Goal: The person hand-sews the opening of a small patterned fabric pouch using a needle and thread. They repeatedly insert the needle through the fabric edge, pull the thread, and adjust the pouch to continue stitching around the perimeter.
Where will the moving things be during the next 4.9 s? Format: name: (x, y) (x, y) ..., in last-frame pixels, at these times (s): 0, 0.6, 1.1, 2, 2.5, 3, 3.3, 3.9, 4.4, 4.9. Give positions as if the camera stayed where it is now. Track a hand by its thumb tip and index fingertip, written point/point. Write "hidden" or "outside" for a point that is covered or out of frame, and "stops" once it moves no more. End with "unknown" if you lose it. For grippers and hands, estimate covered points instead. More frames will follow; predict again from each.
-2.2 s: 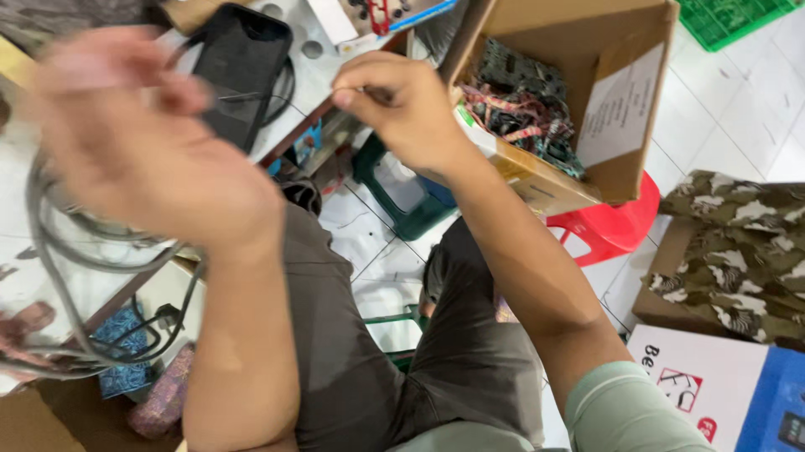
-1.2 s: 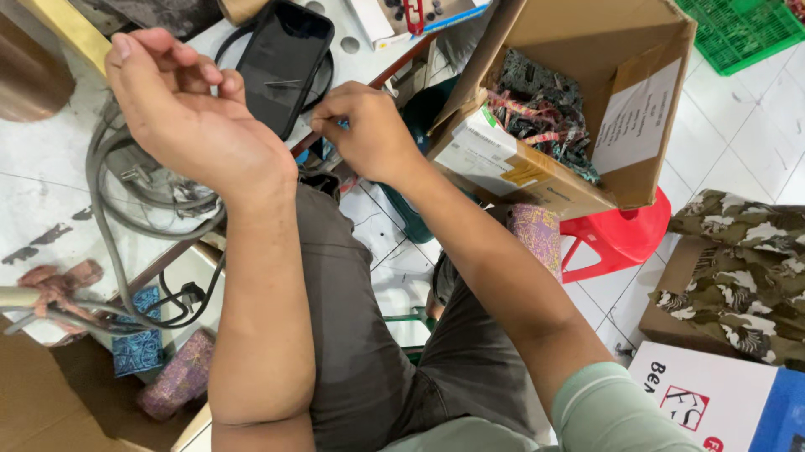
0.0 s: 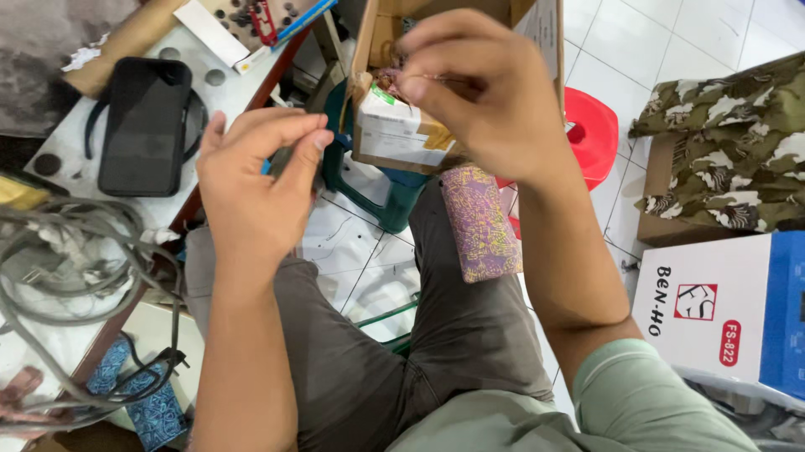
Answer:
sewing needle: hidden hidden (397, 172) (426, 190) (446, 202) (448, 214) (454, 216) (453, 225) (425, 190) (418, 185)
black thread: (421, 77) (397, 170) (410, 172) (453, 179) (454, 200) (452, 216) (457, 222) (458, 230) (445, 221) (456, 216)
left hand: (325, 134)/(322, 124) (384, 177)/(386, 177) (379, 179)/(382, 184) (404, 171)/(400, 162) (436, 222)/(432, 208) (436, 230)/(429, 210) (447, 226)/(439, 202) (442, 231)/(438, 203) (425, 218)/(435, 197) (428, 216)/(423, 203)
right hand: (408, 91)/(406, 83) (410, 187)/(403, 178) (428, 180)/(427, 174) (470, 181)/(468, 176) (466, 199)/(467, 194) (462, 212)/(473, 199) (469, 217)/(471, 212) (473, 222)/(470, 228) (457, 218)/(453, 216) (443, 222)/(458, 204)

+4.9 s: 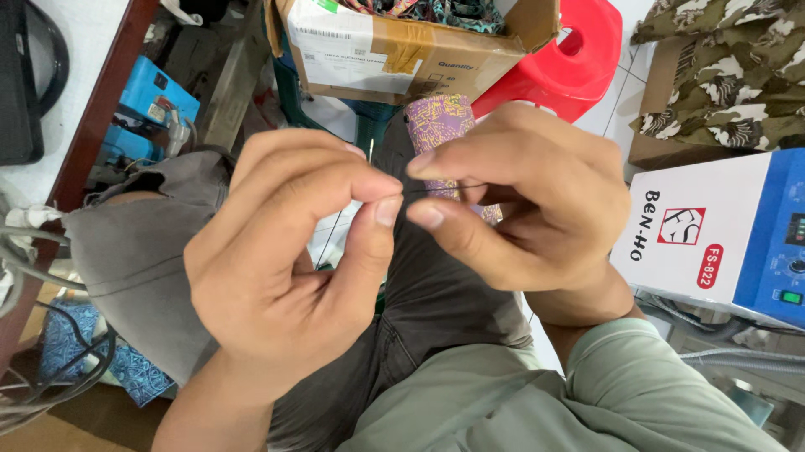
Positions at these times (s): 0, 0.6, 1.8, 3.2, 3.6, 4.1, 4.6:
sewing needle: (371, 151) (362, 162) (417, 193) (444, 223) stops
black thread: (434, 190) (418, 181) (424, 193) (452, 222) (445, 226) (447, 226) (453, 228)
left hand: (393, 194)/(381, 181) (374, 188)/(347, 159) (399, 226)/(400, 201) (428, 235)/(426, 214) (428, 242)/(424, 223) (427, 236)/(420, 216) (424, 233)/(414, 215)
right hand: (417, 195)/(436, 168) (426, 176)/(437, 161) (431, 182)/(442, 166) (458, 213)/(464, 190) (454, 212)/(466, 199) (448, 215)/(459, 194) (445, 221)/(463, 189)

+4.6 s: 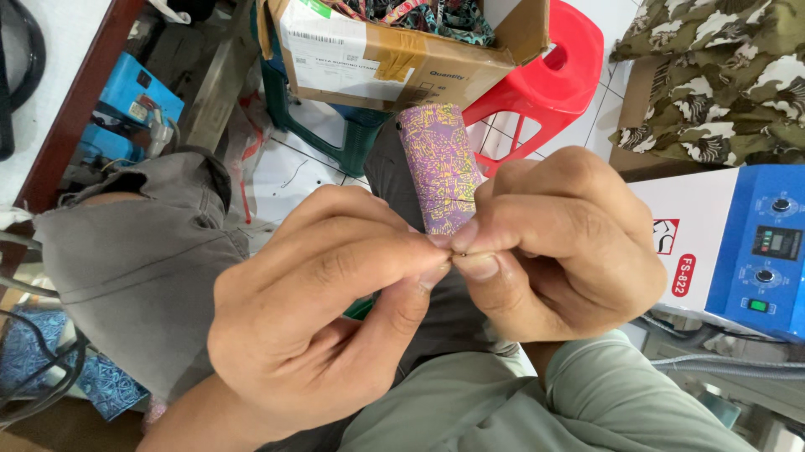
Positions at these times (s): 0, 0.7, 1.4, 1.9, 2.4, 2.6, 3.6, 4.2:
sewing needle: (450, 255) hidden hidden (400, 187) (428, 207) (437, 213) (445, 232) (438, 237)
black thread: (460, 254) (453, 246) (449, 244) (425, 228) (454, 205) (446, 212) (450, 233) (443, 237)
left hand: (433, 259)/(427, 245) (406, 245)/(424, 227) (438, 294)/(437, 242) (406, 220)/(400, 211) (384, 220)/(361, 187) (419, 237)/(405, 194) (432, 261)/(435, 233) (420, 257)/(425, 232)
right hand: (452, 246)/(470, 215) (456, 246)/(471, 217) (448, 249)/(460, 216) (430, 218)/(456, 200) (467, 200)/(468, 188) (462, 206)/(460, 194) (456, 222)/(461, 206) (448, 231)/(458, 207)

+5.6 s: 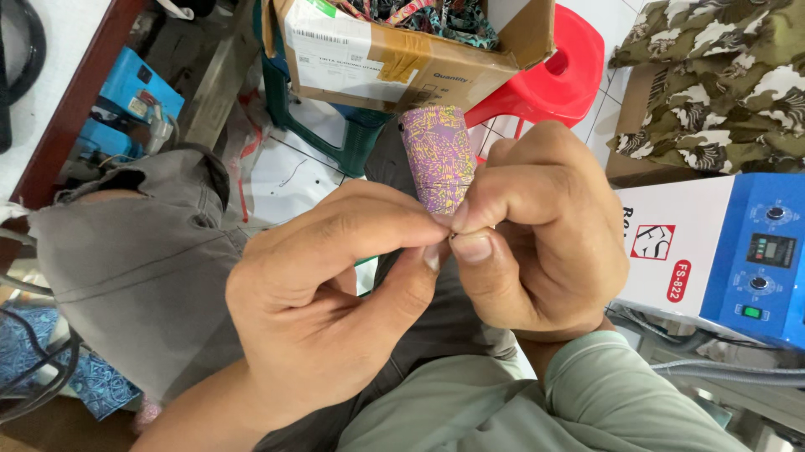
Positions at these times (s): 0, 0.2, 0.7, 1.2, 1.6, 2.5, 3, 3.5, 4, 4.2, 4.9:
sewing needle: (449, 235) (453, 233) (438, 240) (442, 241) (444, 238) (448, 209) (441, 222) (441, 224) (436, 217) (440, 218) (449, 229)
black thread: (455, 234) (460, 233) (443, 242) (446, 243) (451, 243) (457, 216) (456, 220) (448, 221) (444, 217) (446, 218) (456, 229)
left hand: (434, 246)/(436, 223) (431, 252)/(432, 229) (423, 255)/(423, 231) (419, 251)/(417, 227) (423, 248)/(419, 226) (420, 243)/(412, 194) (420, 249)/(418, 208) (426, 252)/(423, 220) (423, 246)/(423, 212) (418, 245)/(413, 211) (427, 231)/(426, 209)
right hand: (459, 221)/(475, 204) (463, 225)/(480, 204) (442, 232)/(477, 215) (444, 230)/(477, 214) (443, 230)/(475, 221) (466, 207)/(470, 198) (466, 210)/(470, 202) (454, 210)/(466, 199) (451, 209)/(469, 191) (451, 208)/(471, 189) (462, 216)/(480, 193)

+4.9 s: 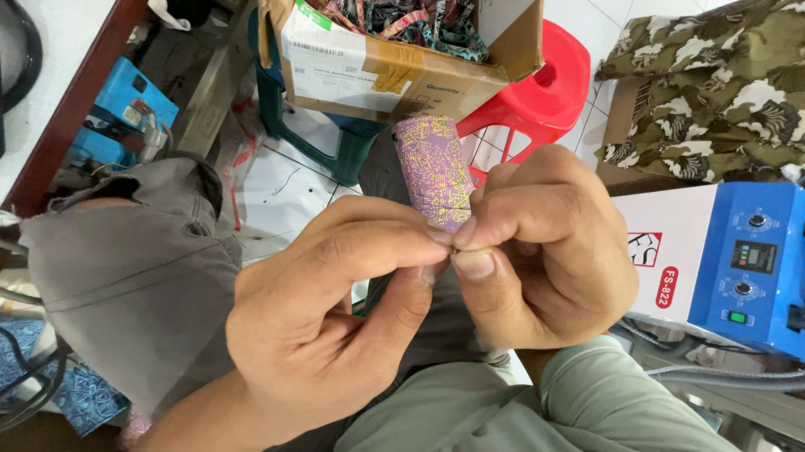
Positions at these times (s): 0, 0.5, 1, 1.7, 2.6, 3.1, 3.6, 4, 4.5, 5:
sewing needle: (450, 251) (456, 252) (454, 237) (452, 263) (451, 277) (446, 280) (448, 278) stops
black thread: (455, 251) (462, 253) (463, 254) (458, 265) (459, 276) stops
left hand: (429, 253)/(430, 233) (430, 252)/(432, 239) (438, 265)/(439, 252) (437, 272)/(443, 257) (433, 288)/(435, 282) (434, 295)/(430, 293) (431, 296)/(432, 292) (429, 300)/(427, 295) (427, 293)/(427, 289) (428, 292)/(431, 289)
right hand: (462, 240)/(478, 219) (463, 245)/(483, 226) (470, 246)/(486, 229) (465, 256)/(484, 240) (461, 265)/(474, 249) (457, 272)/(468, 255) (458, 269)/(473, 255) (454, 272)/(465, 248) (451, 275)/(466, 240) (454, 276)/(467, 240)

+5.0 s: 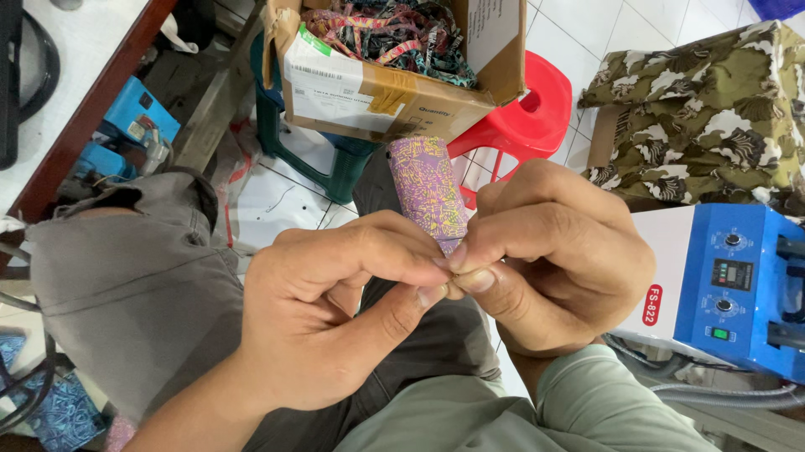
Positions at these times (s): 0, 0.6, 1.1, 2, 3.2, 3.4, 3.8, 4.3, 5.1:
sewing needle: (449, 274) (455, 278) (456, 275) (452, 276) (454, 273) (453, 276) (453, 282) (456, 277) (395, 191)
black thread: (454, 274) (459, 277) (460, 275) (456, 275) (458, 273) (457, 275) (457, 282) (451, 268) (440, 225)
left hand: (427, 291)/(431, 288) (430, 294)/(437, 290) (429, 295)/(436, 291) (425, 293)/(434, 284) (427, 294)/(431, 284) (429, 297)/(433, 288) (432, 300)/(433, 294) (428, 294)/(430, 287) (424, 232)/(414, 210)
right hand: (455, 274)/(467, 241) (466, 276)/(471, 245) (470, 276)/(476, 247) (463, 274)/(473, 246) (466, 276)/(471, 247) (461, 276)/(470, 253) (468, 292)/(475, 261) (489, 277)/(483, 240) (447, 225)/(471, 214)

